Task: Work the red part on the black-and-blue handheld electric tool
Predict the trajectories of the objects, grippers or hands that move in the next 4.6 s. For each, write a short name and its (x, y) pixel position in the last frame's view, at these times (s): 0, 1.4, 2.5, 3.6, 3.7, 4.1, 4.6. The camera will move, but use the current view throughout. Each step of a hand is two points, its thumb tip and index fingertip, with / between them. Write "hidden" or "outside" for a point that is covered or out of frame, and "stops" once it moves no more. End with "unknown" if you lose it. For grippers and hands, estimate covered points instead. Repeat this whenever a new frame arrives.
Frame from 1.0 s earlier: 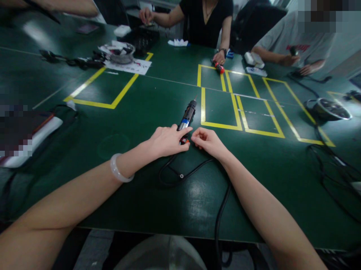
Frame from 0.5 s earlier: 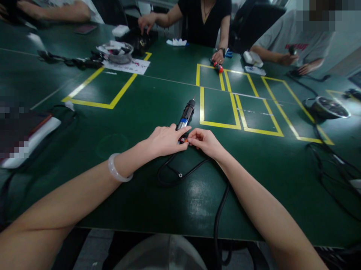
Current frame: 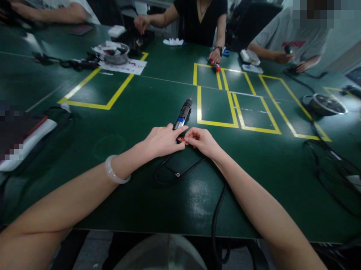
black-and-blue corded electric screwdriver: (180, 121) hidden (138, 106) (183, 120) stops
right hand: (184, 140)/(186, 140) (190, 131)/(191, 134) (194, 126)/(196, 136) (184, 138)/(188, 136) (186, 138)/(191, 135) (188, 143)/(190, 135) (182, 142)/(188, 138)

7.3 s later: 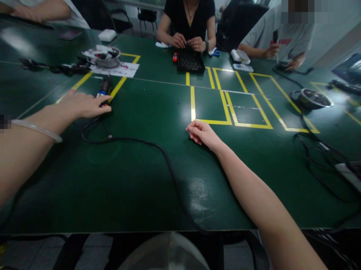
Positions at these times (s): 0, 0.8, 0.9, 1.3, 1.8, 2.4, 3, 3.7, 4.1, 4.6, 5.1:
black-and-blue corded electric screwdriver: (102, 94) (105, 97) (113, 99) (158, 115) (174, 121) (174, 122) (174, 122) (174, 121) (173, 122) (130, 106) (83, 91)
left hand: (110, 108)/(107, 96) (119, 110)/(112, 98) (127, 112)/(121, 102) (167, 130)/(165, 116) (181, 140)/(182, 122) (183, 148)/(183, 124) (184, 145)/(182, 124) (182, 141)/(182, 126) (178, 140)/(179, 128) (137, 122)/(137, 109) (100, 105)/(90, 93)
right hand: (188, 129)/(188, 130) (186, 129)/(186, 131) (186, 129)/(186, 132) (180, 133)/(183, 136) (175, 141)/(181, 138) (178, 142)/(181, 137) (175, 141)/(181, 138) (176, 135)/(181, 137) (179, 133)/(182, 135) (184, 130)/(186, 132) (183, 131)/(185, 133)

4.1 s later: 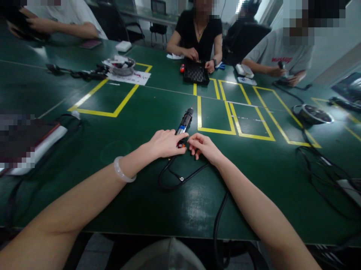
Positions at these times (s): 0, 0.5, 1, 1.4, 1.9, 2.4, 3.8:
black-and-blue corded electric screwdriver: (182, 129) (143, 112) (102, 96) (101, 96) (131, 109) (186, 127) (183, 128)
left hand: (186, 147)/(187, 135) (148, 127)/(148, 115) (115, 109)/(107, 98) (117, 110)/(106, 98) (143, 122)/(137, 113) (191, 143)/(190, 133) (192, 150)/(190, 129)
right hand: (188, 140)/(190, 142) (193, 138)/(194, 140) (192, 138)/(193, 140) (191, 139)/(192, 141) (193, 134)/(194, 141) (189, 138)/(191, 141) (191, 144)/(193, 143)

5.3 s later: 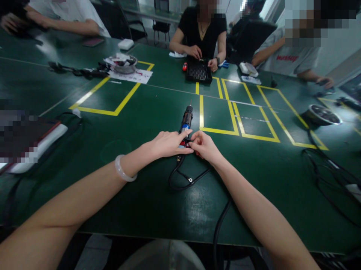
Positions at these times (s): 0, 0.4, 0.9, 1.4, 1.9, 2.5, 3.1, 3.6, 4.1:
black-and-blue corded electric screwdriver: (186, 128) (186, 129) (185, 128) (179, 126) (142, 112) (103, 93) (97, 92) (127, 106) (184, 126)
left hand: (193, 150)/(192, 130) (194, 148)/(192, 131) (192, 146)/(190, 132) (184, 144)/(183, 128) (149, 126)/(146, 112) (112, 107)/(105, 94) (110, 110)/(100, 97) (136, 121)/(131, 108) (190, 144)/(188, 129)

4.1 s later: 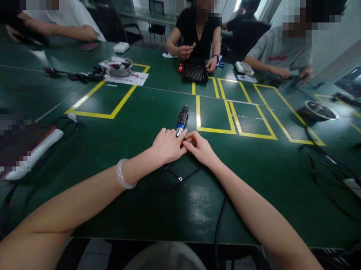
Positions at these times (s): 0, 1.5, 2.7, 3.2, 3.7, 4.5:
black-and-blue corded electric screwdriver: (180, 127) (185, 130) (184, 130) (180, 128) (135, 114) (94, 98)
left hand: (187, 145)/(185, 130) (190, 152)/(190, 130) (190, 148)/(189, 131) (186, 147)/(185, 129) (143, 129)/(141, 114) (117, 117)/(98, 102)
right hand: (184, 143)/(186, 141) (189, 147)/(190, 145) (188, 142)/(191, 143) (193, 138)/(197, 142) stops

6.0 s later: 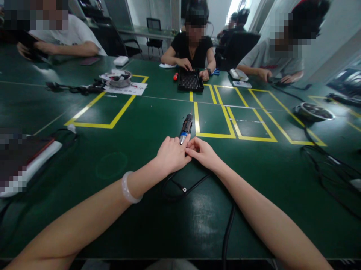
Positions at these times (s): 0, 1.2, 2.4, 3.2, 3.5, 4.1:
black-and-blue corded electric screwdriver: (184, 135) (184, 137) (183, 136) (119, 118) (102, 109) (110, 114)
left hand: (190, 153)/(188, 135) (193, 159)/(189, 138) (190, 156)/(188, 137) (126, 131)/(122, 117) (114, 123)/(107, 111) (124, 125)/(116, 115)
right hand: (185, 151)/(189, 150) (189, 155)/(191, 152) (191, 146)/(195, 146) (194, 146)/(197, 146) (193, 146)/(196, 147) (193, 147)/(194, 148)

